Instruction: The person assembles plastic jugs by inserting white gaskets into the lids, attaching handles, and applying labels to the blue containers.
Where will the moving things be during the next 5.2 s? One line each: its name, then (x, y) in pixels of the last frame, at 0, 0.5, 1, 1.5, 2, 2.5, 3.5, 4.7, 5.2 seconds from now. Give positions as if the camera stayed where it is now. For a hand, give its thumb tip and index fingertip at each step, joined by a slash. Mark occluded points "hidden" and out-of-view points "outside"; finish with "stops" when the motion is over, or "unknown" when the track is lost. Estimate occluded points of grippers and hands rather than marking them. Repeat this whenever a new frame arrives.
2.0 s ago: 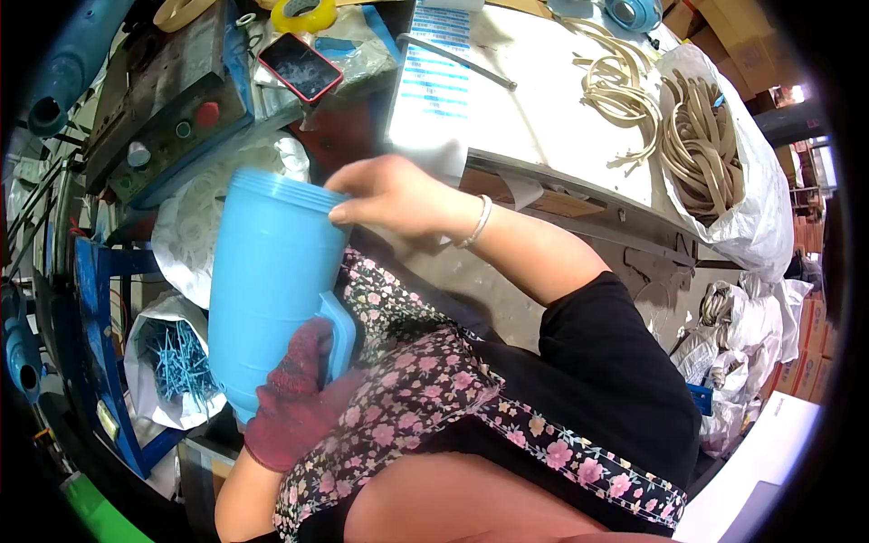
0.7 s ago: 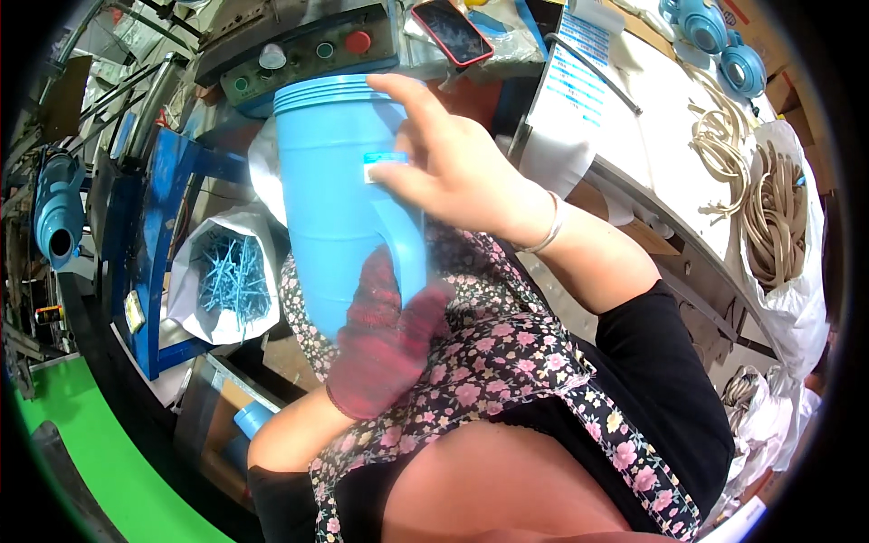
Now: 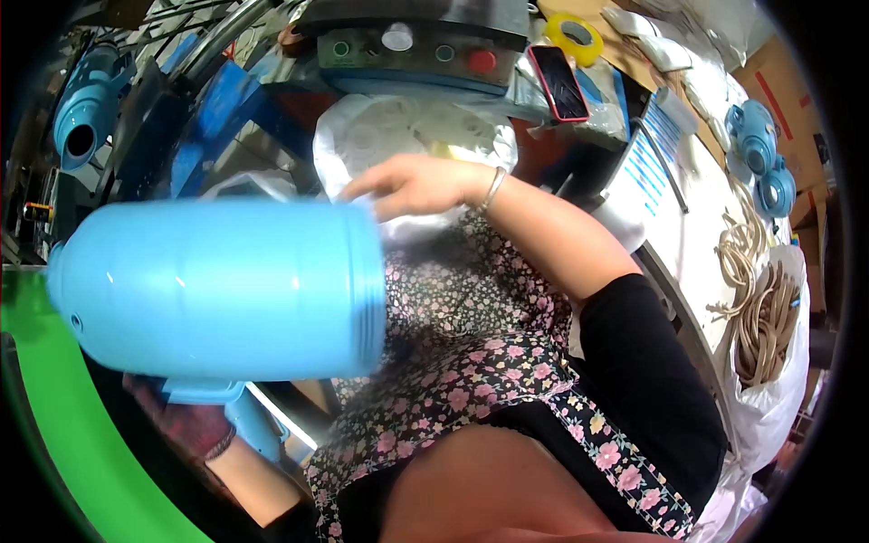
blue plastic jug: (217, 289) (240, 351) (291, 337) (300, 348) (318, 351) (307, 342) (224, 197) (124, 242) (421, 344)
yellow-handled knife: (443, 151) (470, 126) (352, 262) (401, 274) (417, 290) (418, 277) (387, 175) (421, 173) (421, 173)
white ring gasket: hidden hidden hidden hidden hidden hidden hidden (447, 139) (432, 167)
left hand: (152, 381)/(149, 346) (218, 402)/(191, 378) (233, 336)/(238, 302) (263, 362)/(260, 332) (269, 385)/(269, 346) (266, 354)/(265, 329) (224, 262)/(202, 249) (142, 357)/(117, 352) (438, 410)/(397, 270)
right hand: (368, 208)/(346, 191) (489, 131)/(489, 114) (407, 237)/(373, 232) (444, 263)/(425, 253) (469, 277)/(441, 260) (468, 267)/(456, 252) (375, 184)/(377, 154) (457, 149)/(462, 144) (488, 215)/(495, 206)

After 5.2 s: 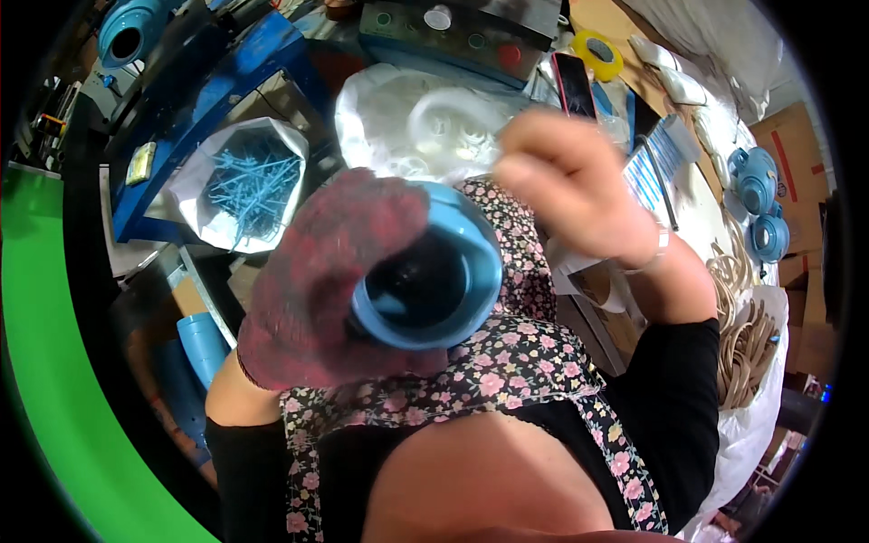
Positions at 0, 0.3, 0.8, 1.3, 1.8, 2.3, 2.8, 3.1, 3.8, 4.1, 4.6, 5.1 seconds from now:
blue plastic jug: (432, 265) (459, 271) (466, 300) (491, 325) (373, 54) (124, 56) (113, 27) hidden hidden hidden hidden hidden
blue plastic jug: (132, 31) (132, 31) (132, 31) (132, 31) (116, 28) (130, 263) (122, 283) hidden (624, 135) outside outside outside
blue plastic jug: hidden hidden hidden hidden outside outside outside outside outside (263, 188) (350, 217) (379, 221)
white ring gasket: (455, 128) (457, 257) (467, 282) (494, 309) hidden hidden hidden hidden hidden hidden hidden hidden
left hand: (423, 361)/(414, 205) (418, 343)/(458, 252) (449, 343)/(477, 310) (462, 355)/(488, 322) (162, 63)/(139, 46) (111, 385)/(97, 384) (114, 366)/(103, 353) (97, 270)/(73, 222) outside (133, 299)/(135, 258) (152, 252)/(155, 229) (295, 159)/(287, 137)
right hand: (500, 175)/(504, 172) (538, 302)/(550, 278) (531, 339)/(524, 317) (540, 362)/(553, 327) (543, 149)/(536, 99) (155, 53)/(176, 53) (131, 25)/(164, 12) (175, 228)/(113, 42) (669, 282)/(658, 242) (562, 102)/(536, 87) outside (715, 288)/(718, 288)

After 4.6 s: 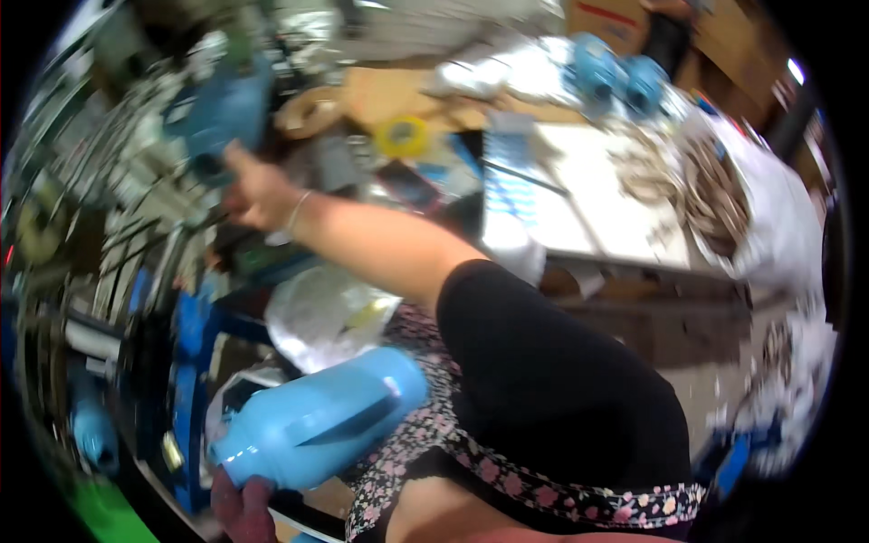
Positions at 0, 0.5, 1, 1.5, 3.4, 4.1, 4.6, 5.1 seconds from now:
blue plastic jug: (323, 421) (340, 412) (402, 390) (386, 393) (486, 147) (521, 37) stops
beige plastic handle: hidden (636, 176) (611, 181) (309, 262) (503, 86) (551, 39) stops
left hand: (224, 507)/(217, 494) (261, 415)/(249, 403) (372, 365)/(368, 322) (252, 343)/(236, 290) (252, 405)/(246, 392) (296, 475)/(284, 470) (317, 455)/(304, 445) (312, 429)/(307, 429)
right hand: (231, 148)/(225, 170) (640, 182)/(642, 177) (616, 213)/(613, 210) (406, 203)/(404, 167) (580, 170)/(576, 137) (625, 126)/(631, 123) (598, 115)/(601, 120) (576, 138)/(579, 143)

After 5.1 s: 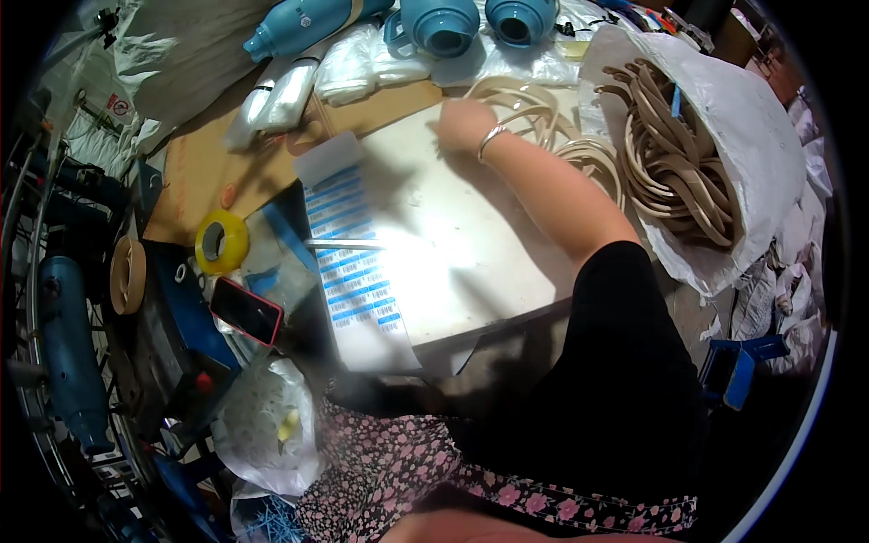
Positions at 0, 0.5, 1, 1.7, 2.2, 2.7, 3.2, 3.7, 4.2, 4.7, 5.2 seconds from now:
bunch of beige plastic handles: (536, 125) (537, 188) (525, 176) (553, 73) (502, 143) (453, 86) (497, 148) (522, 184) (513, 185) (529, 120) (500, 186)
left hand: (307, 521)/(305, 518) (315, 529)/(306, 524) (315, 537)/(310, 528) (335, 531)/(321, 530) (335, 536)/(341, 531) (331, 539)/(326, 534) (328, 535)/(328, 531) (327, 530)/(328, 527) (324, 527)/(326, 525) (329, 532)/(328, 527) outside/(329, 538)
right hand: (440, 127)/(450, 129) (473, 272)/(467, 260) (550, 171)/(561, 179) (538, 111)/(553, 92) (542, 124)/(525, 128) (475, 59)/(476, 54) (534, 141)/(540, 131) (557, 181)/(575, 152) (548, 207)/(571, 163) (568, 98)/(568, 72) (522, 213)/(505, 196)

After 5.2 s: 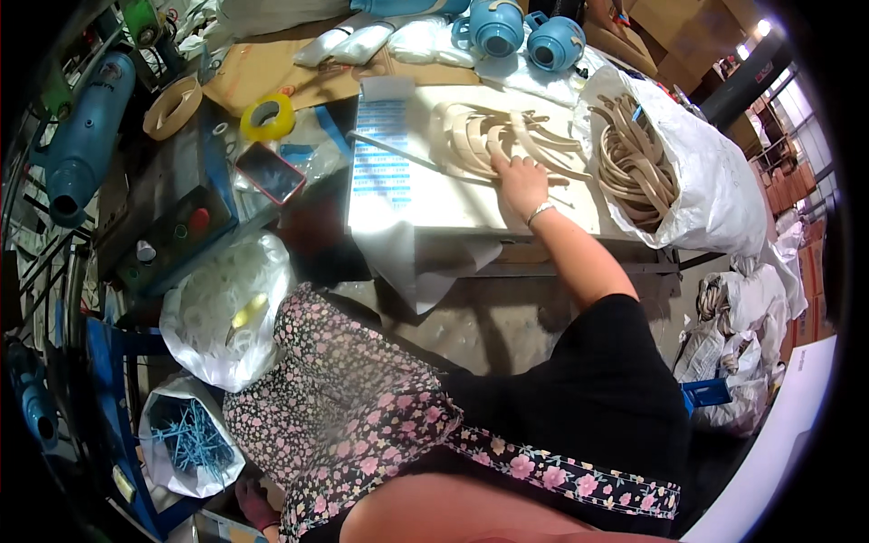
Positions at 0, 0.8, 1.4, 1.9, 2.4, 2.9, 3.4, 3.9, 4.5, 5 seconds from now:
blue plastic jug: hidden outside outside (212, 538) (241, 445) (183, 446) (214, 396) (200, 416) (193, 530) (236, 502)
yellow-handled knife: (247, 312) (247, 312) (247, 312) (247, 312) (247, 302) (243, 292) hidden hidden (247, 285) (214, 367)
bunch of beige plastic handles: (500, 141) hidden hidden (466, 158) stops
small blue and white label: hidden hidden hidden hidden hidden (386, 193) (296, 294) (209, 402) hidden hidden
left hand: (252, 482)/(244, 475) outside outside outside (264, 540)/(236, 529) (259, 530)/(237, 509) (289, 438)/(276, 418) (281, 471)/(261, 448) outside (218, 534)/(208, 518)
right hand: (509, 173)/(498, 160) (341, 266)/(325, 253) (364, 262)/(358, 250) (264, 306)/(260, 300) (264, 298)/(264, 285) (376, 203)/(379, 186) (313, 290)/(293, 263) (222, 330)/(221, 300) (246, 310)/(239, 298) (204, 371)/(185, 374)

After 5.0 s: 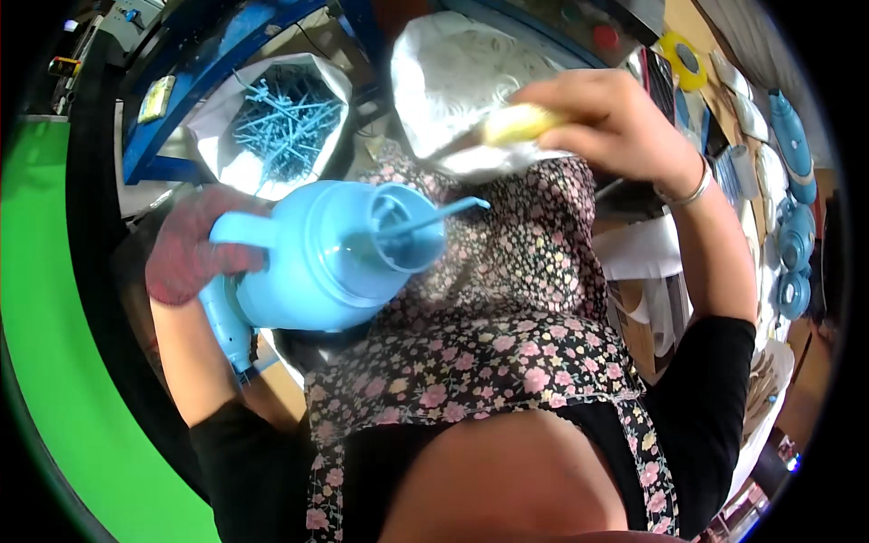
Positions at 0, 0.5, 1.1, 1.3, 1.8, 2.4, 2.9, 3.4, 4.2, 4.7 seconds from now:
blue plastic jug: (333, 255) (338, 203) (284, 120) (255, 99) (122, 132) (598, 259) (614, 291) (611, 348) (639, 297) (621, 316)
yellow-handled knife: (505, 128) (497, 240) (513, 93) (549, 98) (537, 101) stops
white ring gasket: hidden hidden hidden hidden (496, 145) (712, 178) (622, 305) (632, 375) (646, 297) (627, 300)
left hand: (252, 268)/(256, 228) (329, 274)/(315, 252) (247, 187)/(224, 163) (210, 164)/(186, 147) (102, 284)/(70, 267) (555, 343)/(637, 199) (562, 346)/(615, 310) (540, 398)/(619, 367) (577, 349)/(646, 297) (565, 363)/(614, 330)
right hand: (544, 135)/(520, 105) (516, 261)/(507, 239) (560, 104)/(528, 74) (557, 110)/(552, 91) (492, 129)/(499, 129) (710, 262)/(701, 222) (660, 347)/(659, 337) (660, 404)/(677, 388) (677, 331)/(684, 322) (662, 343)/(664, 322)

